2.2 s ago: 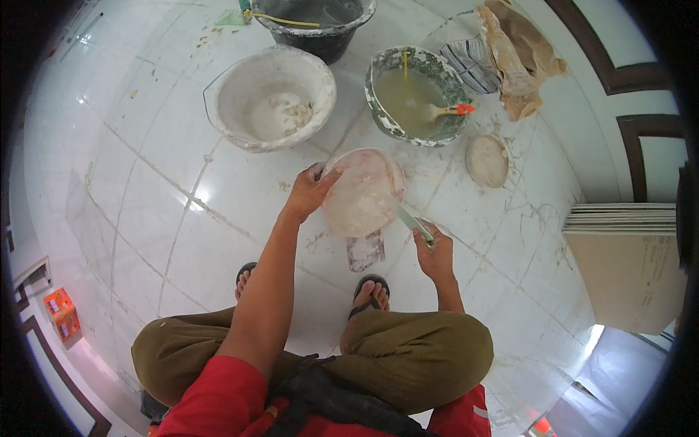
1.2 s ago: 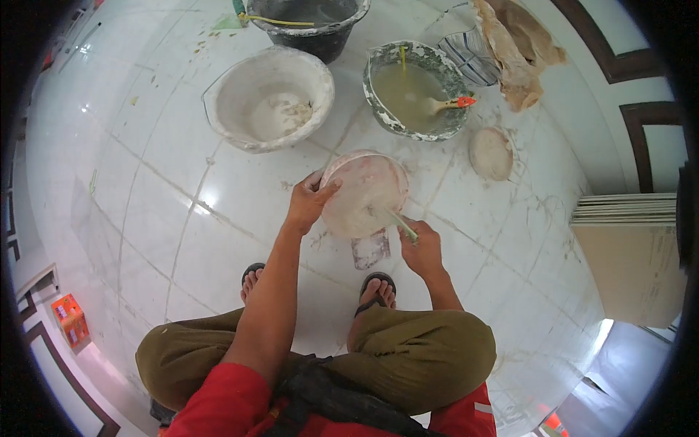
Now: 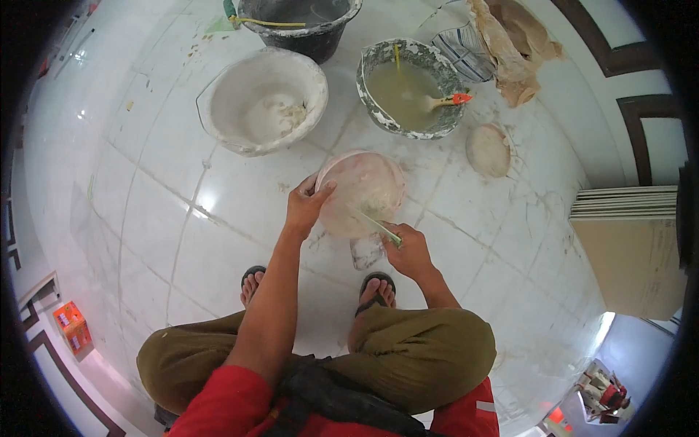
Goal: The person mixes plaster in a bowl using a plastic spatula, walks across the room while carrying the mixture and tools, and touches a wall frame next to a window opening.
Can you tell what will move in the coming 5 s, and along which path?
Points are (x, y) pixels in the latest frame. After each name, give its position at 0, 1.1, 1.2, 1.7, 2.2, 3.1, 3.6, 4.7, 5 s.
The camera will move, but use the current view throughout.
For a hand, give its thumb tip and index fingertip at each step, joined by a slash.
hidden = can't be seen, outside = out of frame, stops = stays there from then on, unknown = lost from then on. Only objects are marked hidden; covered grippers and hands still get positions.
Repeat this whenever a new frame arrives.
green plastic spatula: (378, 226) (383, 223) (383, 222) (368, 223) (399, 208) (401, 219) (400, 226) (398, 215) (404, 208)
left hand: (334, 182)/(332, 177) (338, 182)/(335, 175) (338, 181)/(336, 179) (343, 182)/(336, 176) (340, 185)/(336, 177) (347, 188)/(339, 178) (346, 187)/(339, 178) (349, 184)/(342, 179) (351, 182)/(343, 179)
right hand: (388, 234)/(383, 223) (389, 234)/(386, 220) (393, 231)/(388, 218) (387, 245)/(367, 227) (407, 228)/(400, 207) (407, 229)/(403, 216) (403, 234)/(399, 219) (407, 230)/(400, 214) (417, 222)/(410, 204)

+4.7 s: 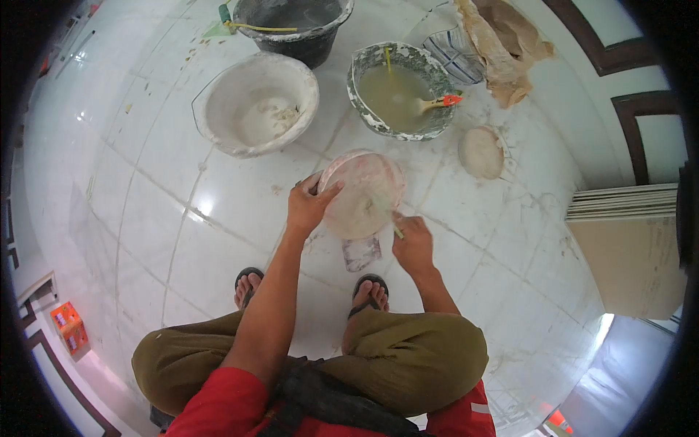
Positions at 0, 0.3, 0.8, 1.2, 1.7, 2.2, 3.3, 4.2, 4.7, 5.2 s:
green plastic spatula: (389, 216) (395, 209) (401, 236) (375, 213) (371, 224) (379, 227) (377, 232) stops
right hand: (398, 231)/(391, 216) (407, 224)/(401, 206) (404, 238)/(401, 224) (389, 233)/(379, 215) (394, 241)/(378, 223) (387, 244)/(381, 224) (384, 245)/(378, 229) (381, 243)/(374, 225) (377, 245)/(370, 226) (385, 246)/(378, 228)

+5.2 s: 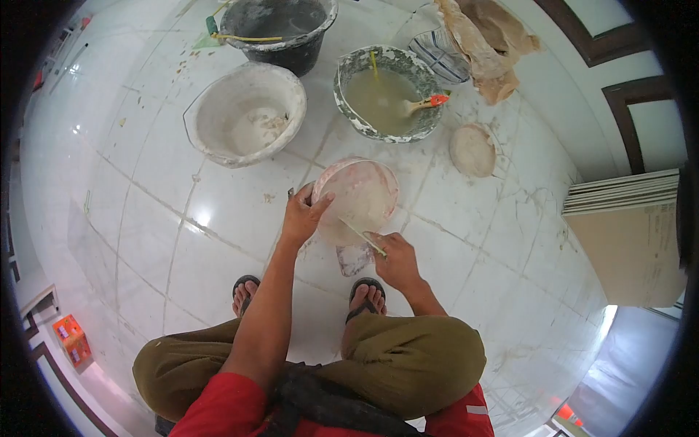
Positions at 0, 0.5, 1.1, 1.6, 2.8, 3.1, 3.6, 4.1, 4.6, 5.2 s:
green plastic spatula: (364, 237) (386, 223) (386, 227) (382, 227) (371, 240) (388, 222) (359, 230) (357, 238) (389, 209) (385, 229)
right hand: (378, 248)/(370, 232) (392, 236)/(384, 218) (388, 240)/(383, 224) (384, 239)/(379, 222) (378, 247)/(373, 234) (392, 231)/(388, 215) (380, 247)/(370, 229) (379, 251)/(362, 233) (402, 226)/(394, 208) (391, 242)/(386, 224)

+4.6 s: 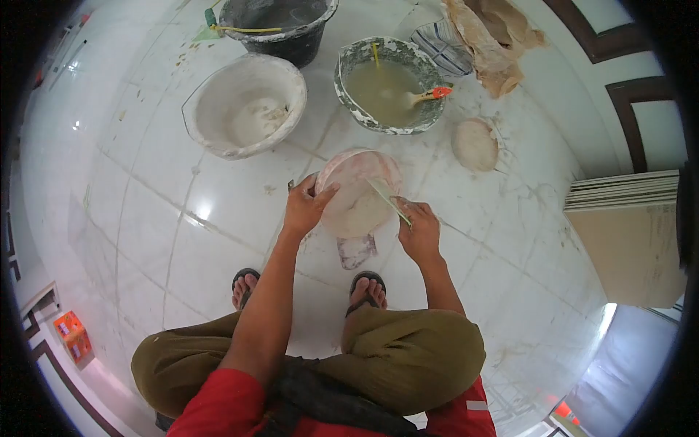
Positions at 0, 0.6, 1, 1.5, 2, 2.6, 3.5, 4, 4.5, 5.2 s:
green plastic spatula: (390, 202) (386, 222) (381, 231) (364, 241) (371, 228) (387, 206) (376, 188) (382, 212) (387, 231) (393, 237)
right hand: (403, 218)/(395, 201) (392, 235)/(387, 217) (386, 236)/(382, 227) (381, 249)/(374, 235) (381, 241)/(376, 224) (398, 221)/(392, 203) (390, 215)/(380, 193) (395, 231)/(386, 213) (391, 238)/(385, 219) (393, 241)/(390, 228)

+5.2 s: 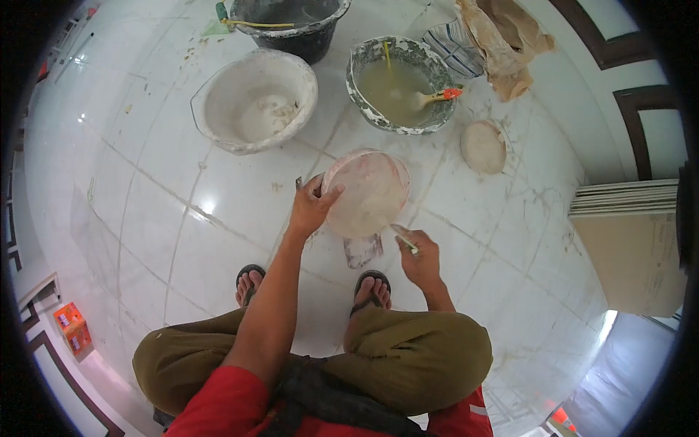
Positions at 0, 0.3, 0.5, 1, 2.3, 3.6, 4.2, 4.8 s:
pink plaster mixing bowl: (366, 193) (364, 191) (358, 191) (354, 186) stops
green plastic spatula: (401, 237) (417, 217) (409, 220) (436, 228) (423, 228) (420, 218) (390, 258) (431, 232)
left hand: (341, 187)/(338, 181) (338, 183)/(334, 183) (326, 182)/(328, 187) (318, 176)/(322, 183) (324, 163)/(317, 167) (323, 168)/(315, 179) (318, 166)/(311, 177) (313, 170)/(314, 188)
right hand: (401, 241)/(398, 228) (417, 232)/(418, 224) (419, 227)/(417, 223) (440, 238)/(439, 228) (427, 235)/(426, 226) (425, 238)/(427, 226) (414, 275)/(401, 261) (439, 243)/(437, 239)

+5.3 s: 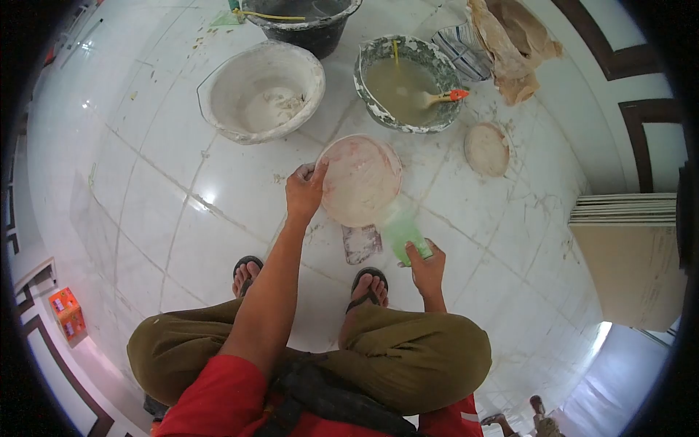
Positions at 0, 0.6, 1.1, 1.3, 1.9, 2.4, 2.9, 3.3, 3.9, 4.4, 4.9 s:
pink plaster mixing bowl: (358, 180) (356, 181) (358, 179) (358, 180) (354, 184) (359, 181) (355, 182) (355, 178) (352, 174) (358, 173) (364, 224)
green plastic spatula: (402, 231) (402, 234) (401, 234) (398, 209) (331, 198) (330, 184) (321, 178) (321, 173) (320, 168) (322, 168) (295, 224)
plaster-stained grey scraper: (362, 241) (362, 241) (362, 241) (362, 241) (362, 241) (362, 241) (362, 241) (365, 244) (438, 234) (446, 233) (617, 253)
left hand: (326, 161)/(319, 173) (324, 164)/(317, 176) (325, 163)/(320, 172) (327, 166)/(320, 176) (324, 193)/(316, 176) (333, 199)/(322, 168) (322, 189)/(313, 166) (321, 184)/(314, 162) (319, 176)/(312, 158) (321, 177)/(319, 157) (294, 248)/(281, 207)
right hand: (408, 244)/(407, 242) (400, 242)/(404, 226) (406, 243)/(408, 229) (406, 227)/(401, 223) (340, 216)/(330, 224) (329, 208)/(322, 221) (386, 227)/(394, 237) (360, 254)/(388, 240) (434, 231)/(428, 226) (441, 236)/(427, 226) (541, 294)/(527, 288)

